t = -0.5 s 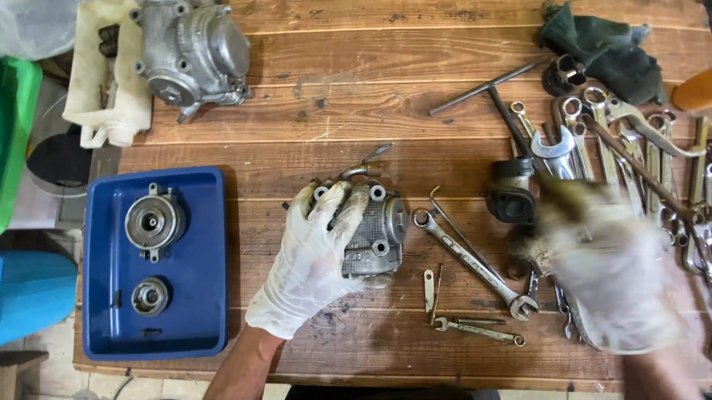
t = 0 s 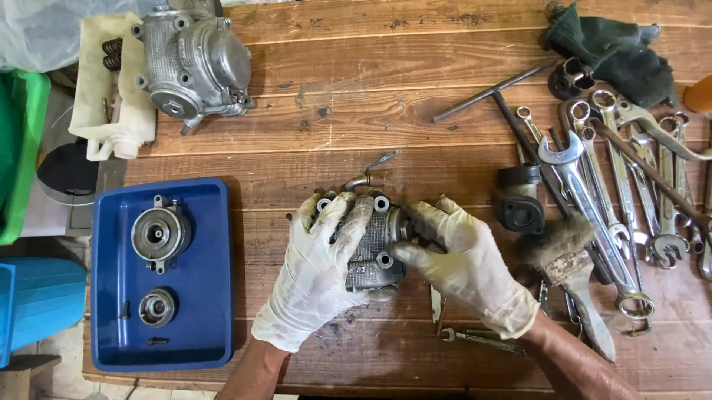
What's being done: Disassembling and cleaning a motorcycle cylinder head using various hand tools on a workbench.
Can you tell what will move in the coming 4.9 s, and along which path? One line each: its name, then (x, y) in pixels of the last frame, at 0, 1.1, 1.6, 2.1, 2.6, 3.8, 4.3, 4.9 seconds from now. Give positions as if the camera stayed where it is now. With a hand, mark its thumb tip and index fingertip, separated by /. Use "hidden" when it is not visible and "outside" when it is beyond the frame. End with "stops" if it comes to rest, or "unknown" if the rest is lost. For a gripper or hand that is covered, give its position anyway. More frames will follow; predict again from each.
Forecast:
round metal valve cap: (399, 224) (398, 222) (403, 225) (402, 224) (403, 226) (430, 263) (214, 271) (201, 282)
left hand: (392, 304)/(371, 206) (401, 294)/(370, 205) (402, 294)/(373, 204) (404, 294)/(372, 202) (403, 295)/(372, 203) (441, 315)/(426, 236) (236, 280)/(224, 271) (321, 283)/(268, 222)
right hand: (398, 248)/(410, 196) (401, 263)/(398, 204) (397, 251)/(403, 197) (401, 259)/(393, 213) (393, 253)/(404, 194) (463, 259)/(426, 255) (485, 246)/(448, 244) (451, 228)/(439, 219)

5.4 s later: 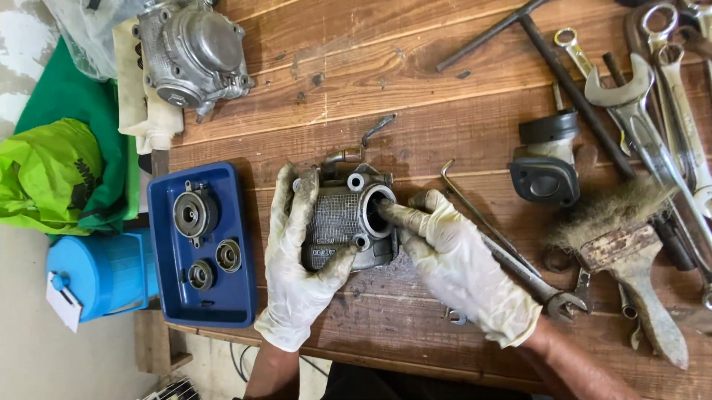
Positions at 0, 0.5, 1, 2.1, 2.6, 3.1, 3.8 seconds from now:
finned grey cylinder head: (345, 220) (351, 212) (348, 216) (378, 205) (382, 211) (350, 223) (345, 211)
left hand: (356, 245)/(309, 180) (351, 239)/(330, 157) (330, 244)/(344, 167) (344, 206)/(341, 157) (352, 213)/(346, 159) (332, 236)/(344, 177) (354, 248)/(314, 188)
right hand: (403, 237)/(378, 207) (438, 214)/(422, 183) (384, 229)/(393, 172) (384, 238)/(396, 179) (354, 272)/(381, 196) (385, 301)/(382, 258) (419, 258)/(398, 213)

